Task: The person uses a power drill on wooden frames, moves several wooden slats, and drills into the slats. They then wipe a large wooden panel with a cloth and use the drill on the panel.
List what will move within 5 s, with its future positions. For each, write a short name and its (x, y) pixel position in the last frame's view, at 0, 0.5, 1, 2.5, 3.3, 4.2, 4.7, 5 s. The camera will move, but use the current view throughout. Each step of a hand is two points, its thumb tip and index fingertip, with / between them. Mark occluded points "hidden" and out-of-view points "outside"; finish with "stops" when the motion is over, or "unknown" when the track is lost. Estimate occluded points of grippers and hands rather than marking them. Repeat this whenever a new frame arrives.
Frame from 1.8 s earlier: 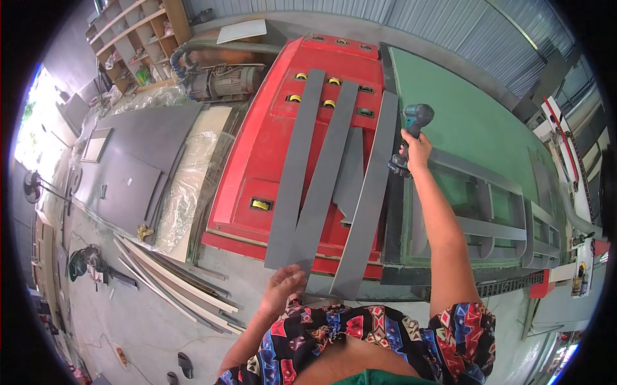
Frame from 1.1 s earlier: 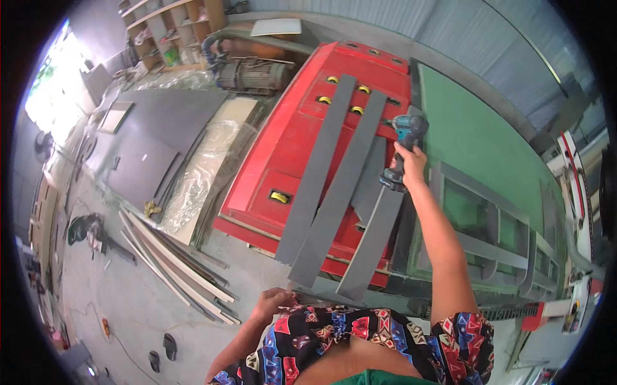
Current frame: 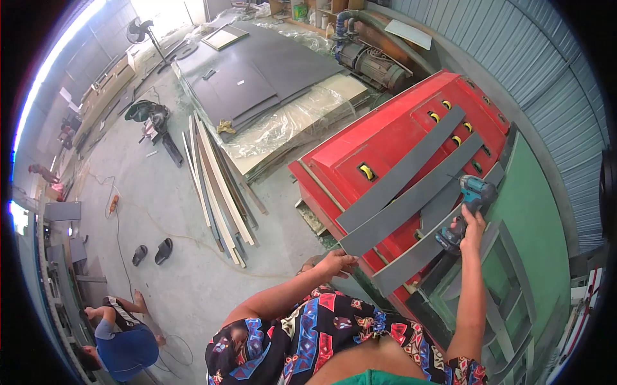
teal and black cordless drill: (469, 209) (454, 226) (443, 237) (406, 263) (388, 248) (414, 230) (437, 219) (465, 187)
left hand: (354, 256)/(355, 258) (351, 255)/(352, 259) (349, 253)/(352, 257) (398, 275)/(400, 263) (393, 270)/(390, 239) (421, 246)/(418, 225) (434, 234)/(434, 213) (376, 206)/(378, 193)
right hand: (464, 205)/(465, 207) (450, 227)/(451, 226) (439, 239)/(439, 237) (400, 274)/(401, 266) (382, 261)/(386, 245) (402, 239)/(409, 231) (427, 223)/(433, 217) (457, 186)/(460, 185)

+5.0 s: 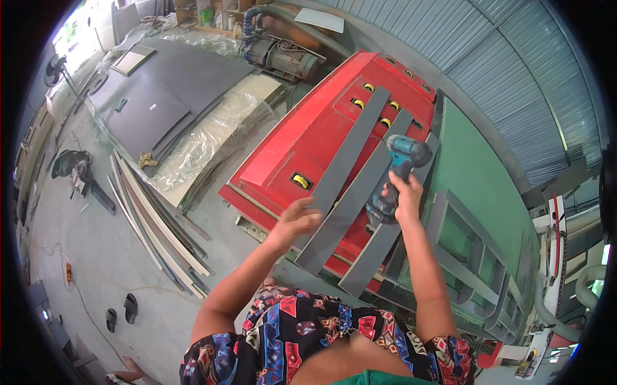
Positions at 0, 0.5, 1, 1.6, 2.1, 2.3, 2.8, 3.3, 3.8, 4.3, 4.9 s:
teal and black cordless drill: (399, 173) (393, 148) (395, 144) (393, 141) (383, 153) (380, 161) (369, 197) (359, 267) (334, 277) (216, 175) (169, 126)
left hand: (315, 217)/(313, 200) (259, 236)/(259, 230) (259, 241)/(261, 237) (253, 242)/(257, 238) (262, 242)/(265, 238) (261, 245)/(265, 242) (224, 269)/(225, 269) (211, 314)/(209, 314) (206, 315)/(204, 314) (173, 274)/(174, 276) (153, 264)/(155, 267)
right hand: (391, 174)/(393, 172) (386, 143)/(389, 146) (388, 138)/(392, 140) (386, 137)/(389, 139) (376, 152)/(379, 153) (373, 159)/(376, 160) (362, 198)/(364, 197) (351, 273)/(352, 266) (324, 284)/(328, 279) (205, 186)/(215, 181) (162, 134)/(169, 131)

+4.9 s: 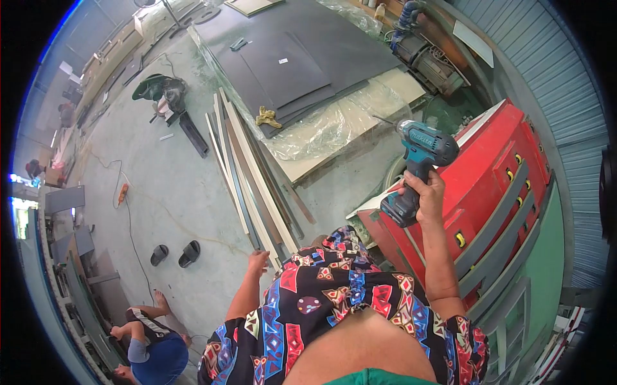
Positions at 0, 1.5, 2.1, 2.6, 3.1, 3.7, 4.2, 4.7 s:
teal and black cordless drill: (417, 168) (387, 84) (309, 72) (296, 88) (292, 93) (309, 84) (312, 83) (295, 79)
left hand: (269, 251)/(265, 251) (271, 191)/(268, 195) (280, 186)/(270, 186) (297, 193)/(286, 188) (296, 188)/(287, 188) stops
right hand: (407, 174)/(412, 171) (376, 89)/(382, 87) (300, 77)/(307, 78) (289, 92)/(295, 92) (286, 97)/(292, 97) (302, 87)/(308, 88) (304, 85)/(310, 88) (289, 82)/(294, 84)

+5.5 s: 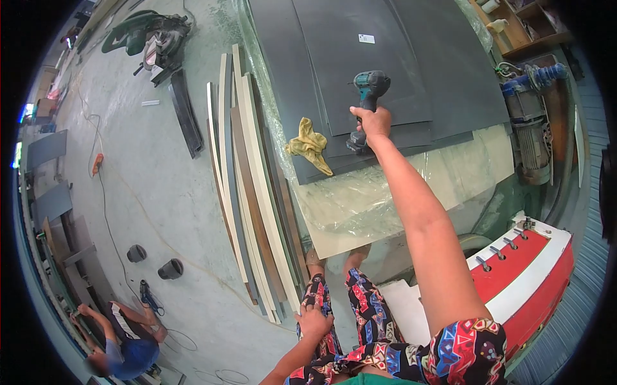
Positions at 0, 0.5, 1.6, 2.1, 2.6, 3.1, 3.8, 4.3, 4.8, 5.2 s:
teal and black cordless drill: (367, 106) (394, 123) (383, 140) (398, 142) (419, 146) (397, 171) (409, 188) (419, 214) (436, 248) (440, 282)
yellow cloth: (308, 145) (308, 145) (308, 145) (308, 145) (308, 145) (308, 145) (308, 145) (313, 161) (374, 231) (363, 214)
left hand: (331, 316)/(316, 306) (330, 317)/(316, 307) (330, 319)/(317, 309) (333, 318)/(320, 304) (422, 179)/(397, 169) (406, 201)/(391, 191) (353, 185)/(330, 165) (358, 205)/(338, 183) (379, 246)/(375, 236) (360, 286)/(345, 259)
right hand: (353, 111)/(362, 115) (379, 124)/(388, 129) (370, 142)/(378, 146) (384, 144)/(391, 149) (405, 148)/(412, 153) (385, 176)/(392, 179) (396, 192)/(402, 191) (406, 220)/(411, 219) (421, 252)/(427, 248) (426, 285)/(431, 283)

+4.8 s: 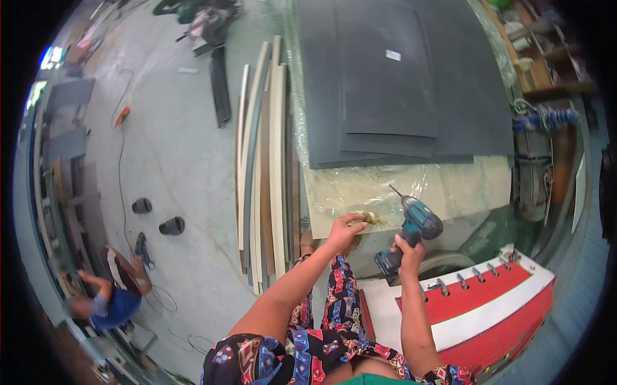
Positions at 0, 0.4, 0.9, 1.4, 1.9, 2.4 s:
teal and black cordless drill: (411, 236) (409, 264) (410, 287) (410, 285) (415, 288) (183, 180)
yellow cloth: (364, 219) (359, 205) (359, 205) (359, 205) (359, 205) hidden
left hand: (364, 226)/(363, 218) (343, 261)/(335, 236) (237, 318)/(224, 300) (262, 348)/(249, 335) (234, 322)/(223, 311) (158, 256)/(156, 249)
right hand: (397, 236)/(403, 235) (397, 263)/(402, 264) (395, 288)/(403, 286) (396, 290)/(402, 285) (395, 291)/(403, 286) (175, 185)/(185, 182)

